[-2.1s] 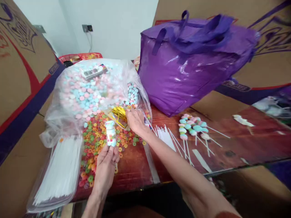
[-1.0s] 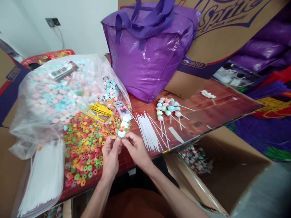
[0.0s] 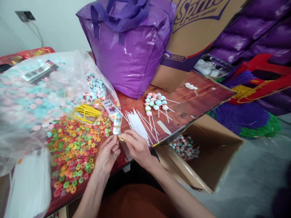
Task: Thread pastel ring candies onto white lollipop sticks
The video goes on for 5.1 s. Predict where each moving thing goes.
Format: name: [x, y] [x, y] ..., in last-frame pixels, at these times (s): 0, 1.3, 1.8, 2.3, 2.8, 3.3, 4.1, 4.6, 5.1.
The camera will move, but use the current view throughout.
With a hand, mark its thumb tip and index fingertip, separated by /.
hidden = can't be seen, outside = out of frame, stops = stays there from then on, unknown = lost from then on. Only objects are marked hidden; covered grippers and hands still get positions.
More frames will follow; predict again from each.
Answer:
wrapped pastel candy skewer: [117, 124] [200, 135] hidden hidden hidden hidden hidden hidden hidden
clear printed candy wrapper: hidden hidden [114, 111] [130, 127] [131, 131] [124, 128] [115, 126] [114, 126] [113, 129]
pastel candy skewer: [154, 105] [154, 105] [154, 105] [154, 105] [154, 105] [154, 105] [153, 107] [138, 130] [131, 135]
left hand: [119, 137]/[117, 138] [138, 127]/[139, 124] [115, 111]/[116, 112] [123, 129]/[128, 132] [124, 128]/[122, 130] [120, 126]/[115, 127] [108, 122]/[108, 126] [107, 123]/[108, 126] [111, 126]/[111, 127]
right hand: [126, 138]/[118, 137] [191, 145]/[180, 144] [146, 138]/[141, 139] [131, 127]/[132, 132] [141, 127]/[145, 139] [153, 115]/[152, 121] [162, 117]/[159, 118] [157, 138]/[153, 140] [148, 142]/[145, 145]

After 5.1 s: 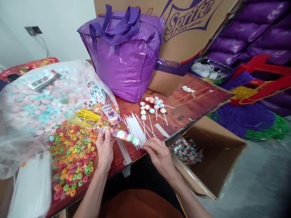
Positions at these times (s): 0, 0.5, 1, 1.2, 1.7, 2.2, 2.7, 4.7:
clear printed candy wrapper: [111, 132] [110, 134] [112, 134] [115, 136] [120, 137] [106, 136] [56, 139] [77, 127]
pastel candy skewer: [129, 138] [128, 141] [124, 140] [121, 139] [119, 136] [101, 134] [48, 138] [73, 127]
left hand: [109, 129]/[110, 130] [105, 128]/[106, 131] [109, 130]/[112, 132] [117, 132]/[118, 132] [123, 136]/[124, 135] [112, 139]/[118, 138] [65, 146]/[69, 146] [81, 139]/[81, 140]
right hand: [145, 145]/[142, 148] [144, 146]/[142, 153] [140, 148]/[138, 155] [135, 149]/[133, 156] [128, 144]/[132, 150] [117, 148]/[117, 150] [86, 138]/[83, 142] [98, 105]/[97, 103]

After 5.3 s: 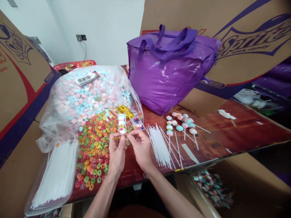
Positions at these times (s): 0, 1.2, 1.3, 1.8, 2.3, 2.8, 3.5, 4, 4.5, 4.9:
clear printed candy wrapper: [122, 124] [155, 137] [155, 135] [150, 133] [167, 149] [178, 150] hidden hidden hidden hidden
pastel candy skewer: [122, 124] [155, 137] [155, 135] [150, 133] [167, 149] [178, 150] hidden hidden hidden hidden
gold twist tie: [122, 136] [153, 149] [156, 151] [157, 151] [159, 152] [188, 171] hidden hidden hidden hidden
pink and blue candy skewer: hidden hidden hidden hidden hidden [200, 120] [200, 119] [183, 131] [176, 132] [176, 132]
small pink candy: hidden hidden hidden hidden hidden hidden [170, 153] [161, 140] [161, 138] hidden
left hand: [125, 136]/[121, 136] [156, 153]/[147, 148] [159, 153]/[149, 148] [150, 147]/[147, 145] [157, 152]/[158, 157] [188, 171]/[181, 169] [174, 155]/[170, 154] [164, 142]/[161, 141] [166, 140]/[163, 139] [167, 140]/[162, 140]
right hand: [127, 135]/[129, 137] [155, 149]/[155, 151] [160, 149]/[155, 149] [156, 149]/[151, 151] [173, 155]/[168, 162] [185, 177]/[179, 176] [214, 138]/[208, 133] [200, 148]/[193, 147] [188, 117]/[182, 116] [183, 115]/[180, 113]

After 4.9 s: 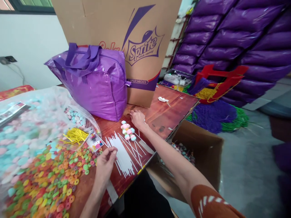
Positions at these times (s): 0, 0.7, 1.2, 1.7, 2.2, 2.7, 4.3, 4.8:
pastel candy skewer with pink end: [125, 132] [125, 132] [126, 132] [110, 170] [110, 170] [109, 170] [108, 155] [108, 155]
small pink candy: hidden hidden [104, 161] [104, 163] [104, 163] [106, 163] [106, 148] [106, 148]
left hand: [117, 150]/[117, 150] [109, 152]/[113, 150] [104, 160]/[104, 158] [99, 164]/[103, 161] [99, 164]/[104, 161] [100, 164]/[106, 164] [107, 186]/[105, 182] [157, 184]/[153, 184]
right hand: [133, 115]/[131, 114] [114, 151]/[111, 150] [132, 142]/[130, 142] [124, 176]/[121, 181] [124, 177]/[120, 182] [118, 176]/[115, 178] [151, 171]/[147, 173] unknown

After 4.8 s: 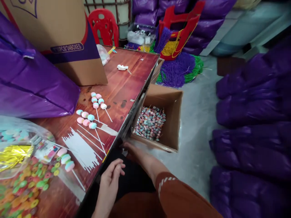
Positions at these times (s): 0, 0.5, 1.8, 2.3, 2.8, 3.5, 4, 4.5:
clear printed candy wrapper: hidden hidden hidden hidden [45, 152] [43, 180] [47, 182] [51, 188]
left hand: [119, 163]/[121, 161] [118, 148]/[117, 145] [132, 160]/[129, 145] [78, 189]/[85, 177] [44, 158]/[47, 151] [36, 190]/[43, 183] [33, 189]/[48, 180] [39, 195]/[51, 181]

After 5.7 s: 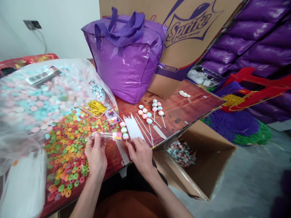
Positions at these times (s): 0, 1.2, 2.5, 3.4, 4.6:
pastel candy skewer with pink end: [124, 131] [131, 140] [129, 143] [117, 133] [88, 131]
small pink candy: [123, 125] [123, 134] [121, 137] [111, 125] [88, 124]
clear printed candy wrapper: [109, 136] [109, 132] [115, 134] [120, 135] [85, 131]
left hand: [100, 133]/[99, 135] [101, 127]/[100, 131] [111, 126]/[111, 129] [123, 134]/[124, 135] [87, 140]/[92, 140]
right hand: [129, 141]/[130, 146] [146, 150]/[143, 152] [146, 150]/[142, 152] [131, 149]/[129, 156] [100, 113]/[99, 115]

